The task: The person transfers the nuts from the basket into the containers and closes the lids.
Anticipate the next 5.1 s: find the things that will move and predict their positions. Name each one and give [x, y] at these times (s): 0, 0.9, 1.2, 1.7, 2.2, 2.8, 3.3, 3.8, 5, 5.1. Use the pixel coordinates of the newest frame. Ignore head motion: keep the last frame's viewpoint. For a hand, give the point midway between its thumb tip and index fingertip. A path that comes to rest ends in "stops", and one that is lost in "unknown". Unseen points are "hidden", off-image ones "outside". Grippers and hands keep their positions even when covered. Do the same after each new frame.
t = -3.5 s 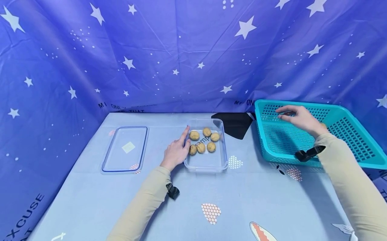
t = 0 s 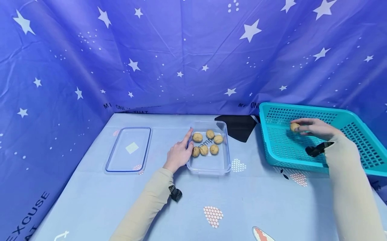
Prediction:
walnut: [294, 127] [285, 123] [278, 124] [268, 127] [253, 134] [228, 145] [220, 165] stops
left hand: [195, 135] [195, 135] [195, 135] [195, 135] [195, 135] [195, 135] [195, 135] [187, 136] [120, 145] [121, 145]
right hand: [297, 126] [288, 121] [280, 122] [269, 126] [255, 132] [230, 143] [223, 148] [220, 145] [178, 141] [175, 141]

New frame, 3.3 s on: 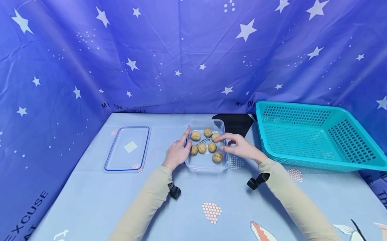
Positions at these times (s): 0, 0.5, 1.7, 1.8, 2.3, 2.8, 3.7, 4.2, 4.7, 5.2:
clear lid with blue seal: [128, 149] [128, 149] [128, 149] [130, 148] [130, 148] [130, 149] [139, 147] [145, 137] [163, 132] [173, 130]
left hand: [193, 133] [185, 135] [119, 144] [120, 144] [119, 141] [120, 141] [119, 136] [118, 132] [136, 131] [150, 128]
right hand: [221, 145] [218, 142] [176, 139] [173, 139] [156, 139] [155, 138] [160, 139] [165, 129] [182, 124] [195, 122]

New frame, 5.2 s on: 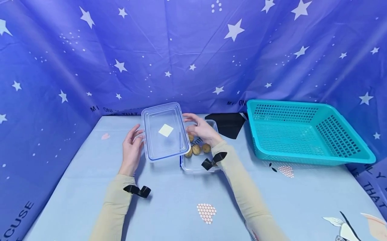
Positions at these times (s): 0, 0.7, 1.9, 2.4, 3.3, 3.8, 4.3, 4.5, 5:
clear lid with blue seal: [165, 131] [182, 129] [196, 111] [198, 121] [200, 137] [201, 141] [201, 143] [201, 142] [198, 137]
left hand: [142, 130] [160, 128] [173, 116] [173, 122] [185, 134] [188, 138] [189, 140] [188, 138] [185, 132]
right hand: [187, 122] [205, 121] [224, 111] [223, 119] [221, 132] [222, 136] [221, 138] [221, 137] [218, 132]

